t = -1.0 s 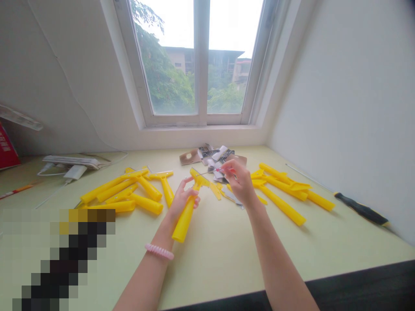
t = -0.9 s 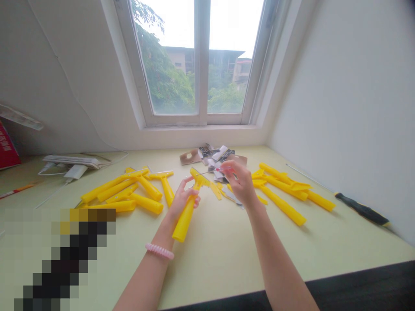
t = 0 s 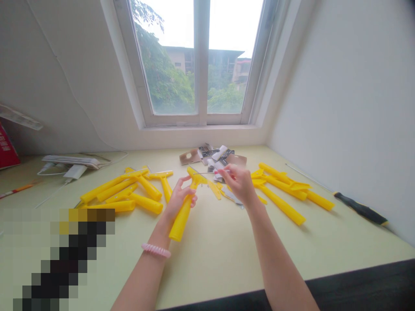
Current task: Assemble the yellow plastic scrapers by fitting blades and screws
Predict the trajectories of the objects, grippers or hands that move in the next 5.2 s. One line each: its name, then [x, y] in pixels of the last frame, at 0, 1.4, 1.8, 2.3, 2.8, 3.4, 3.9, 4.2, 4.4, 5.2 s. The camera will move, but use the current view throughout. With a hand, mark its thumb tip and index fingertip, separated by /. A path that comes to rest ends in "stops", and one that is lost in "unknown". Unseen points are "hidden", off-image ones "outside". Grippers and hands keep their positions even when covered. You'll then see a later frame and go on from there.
left hand: [196, 190]/[192, 177] [200, 193]/[197, 181] [200, 193]/[197, 181] [199, 193]/[196, 181] [199, 193]/[197, 180] [200, 194]/[197, 181] [199, 194]/[196, 181] [200, 195]/[197, 183] [200, 195]/[197, 183] [186, 184]/[178, 174]
right hand: [221, 171]/[222, 177] [224, 172]/[225, 169] [223, 171]/[223, 171] [222, 171]/[223, 170] [222, 171]/[221, 172] [221, 174]/[222, 176] [218, 176]/[220, 176] [219, 175]/[220, 176] [219, 175]/[219, 178] [211, 174]/[209, 177]

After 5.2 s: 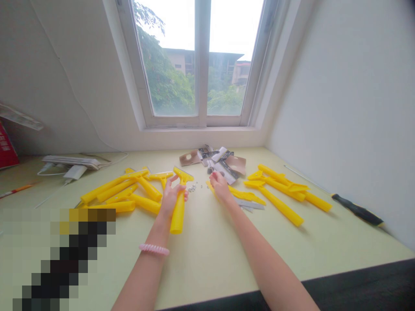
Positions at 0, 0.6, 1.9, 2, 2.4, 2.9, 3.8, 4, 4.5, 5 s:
small thin screwdriver: [210, 168] [200, 183] [216, 170] [215, 170] [215, 171] [213, 171] [216, 173] [216, 174] [216, 174] [219, 171]
left hand: [186, 185]/[179, 175] [184, 185]/[175, 176] [189, 188]/[188, 175] [190, 188]/[188, 175] [193, 189]/[189, 176] stops
right hand: [211, 175]/[209, 178] [203, 185]/[203, 186] [203, 177]/[203, 176] [203, 177]/[203, 177] [204, 176]/[205, 178] [207, 174]/[208, 174] [220, 169]/[220, 173] [220, 169]/[220, 173] [218, 170]/[220, 175] [226, 167]/[222, 168]

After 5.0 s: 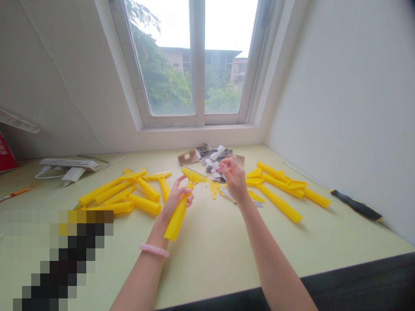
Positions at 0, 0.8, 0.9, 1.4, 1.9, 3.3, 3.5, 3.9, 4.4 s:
small thin screwdriver: [216, 170] [215, 172] [215, 172] [215, 175] [215, 176] stops
right hand: [223, 165]/[219, 167] [224, 166]/[220, 166] [223, 166]/[218, 166] [222, 168]/[220, 170] [221, 171]/[218, 170] [218, 172]/[220, 176] [220, 174]/[219, 172] [219, 170]/[220, 174] [218, 173]/[220, 175]

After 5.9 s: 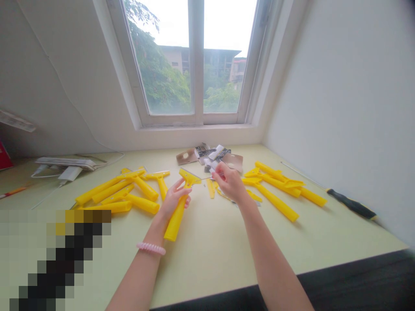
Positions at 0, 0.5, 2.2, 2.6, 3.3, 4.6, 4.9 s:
yellow scraper with blade fitted: [179, 208] [180, 208] [140, 184] [142, 188] stops
small thin screwdriver: [213, 177] [213, 178] [209, 179] [207, 184] [208, 184] hidden hidden
yellow plastic scraper handle: [273, 200] [273, 200] [273, 200] [273, 200] [274, 198] [197, 215] [198, 215]
left hand: [192, 189]/[187, 175] [192, 189]/[188, 176] [149, 177]/[148, 171] [184, 177]/[189, 173] [196, 189]/[202, 185] [197, 182]/[201, 180] [199, 182]/[204, 180]
right hand: [215, 174]/[216, 176] [214, 173]/[216, 175] [218, 183]/[215, 185] [216, 185]/[215, 185] [256, 186]/[257, 182] [246, 202]/[243, 200] [245, 203]/[244, 203]

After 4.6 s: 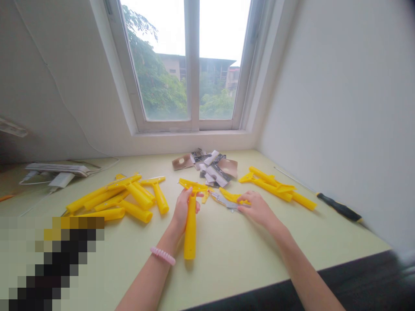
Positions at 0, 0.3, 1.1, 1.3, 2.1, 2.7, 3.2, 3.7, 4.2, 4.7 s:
yellow plastic scraper handle: [191, 220] [191, 221] [193, 222] [193, 225] [193, 227] [193, 227] [193, 226] [192, 226] [191, 226] [187, 233]
metal scraper blade: [232, 206] [231, 206] [223, 185] [219, 181] [206, 188] [205, 187] [215, 182] [201, 183] [200, 187] [196, 190]
left hand: [192, 187]/[197, 185] [194, 188]/[199, 185] [199, 190]/[204, 189] [202, 191]/[208, 191] [206, 195]/[207, 190] [205, 194]/[207, 192] [204, 194]/[206, 192] [202, 193]/[203, 190] [201, 191]/[202, 189] [197, 190]/[197, 192]
right hand: [240, 207]/[238, 205] [240, 208]/[238, 208] [221, 177]/[221, 178] [221, 177]/[218, 174] [206, 189]/[206, 186] [205, 188]/[206, 190] [216, 182]/[222, 173] [211, 183]/[213, 185] [208, 190]/[207, 190] [205, 193]/[205, 193]

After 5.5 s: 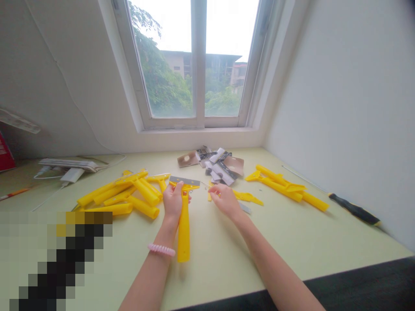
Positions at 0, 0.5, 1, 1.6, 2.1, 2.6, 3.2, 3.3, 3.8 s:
yellow plastic scraper handle: [184, 220] [181, 218] [183, 221] [188, 226] [183, 219] [188, 225] [194, 230] stops
metal scraper blade: [185, 181] [180, 180] [187, 182] [195, 186] [182, 181] [193, 186] [204, 192] stops
yellow plastic clamp plate: [245, 196] [245, 196] [245, 196] [245, 196] [245, 196] [238, 193] [239, 169] [229, 172] [206, 183]
left hand: [183, 181]/[182, 184] [177, 180]/[178, 184] [186, 182]/[184, 185] [197, 187]/[195, 189] [180, 182]/[178, 185] [192, 185]/[191, 188] [203, 191]/[201, 193] stops
right hand: [214, 193]/[209, 193] [193, 189]/[194, 189] [206, 181]/[204, 183] [208, 183]/[206, 184] [212, 183]/[208, 183] [236, 194]/[236, 191] [240, 170]/[235, 169] [235, 172]/[224, 170] [209, 190]/[207, 186]

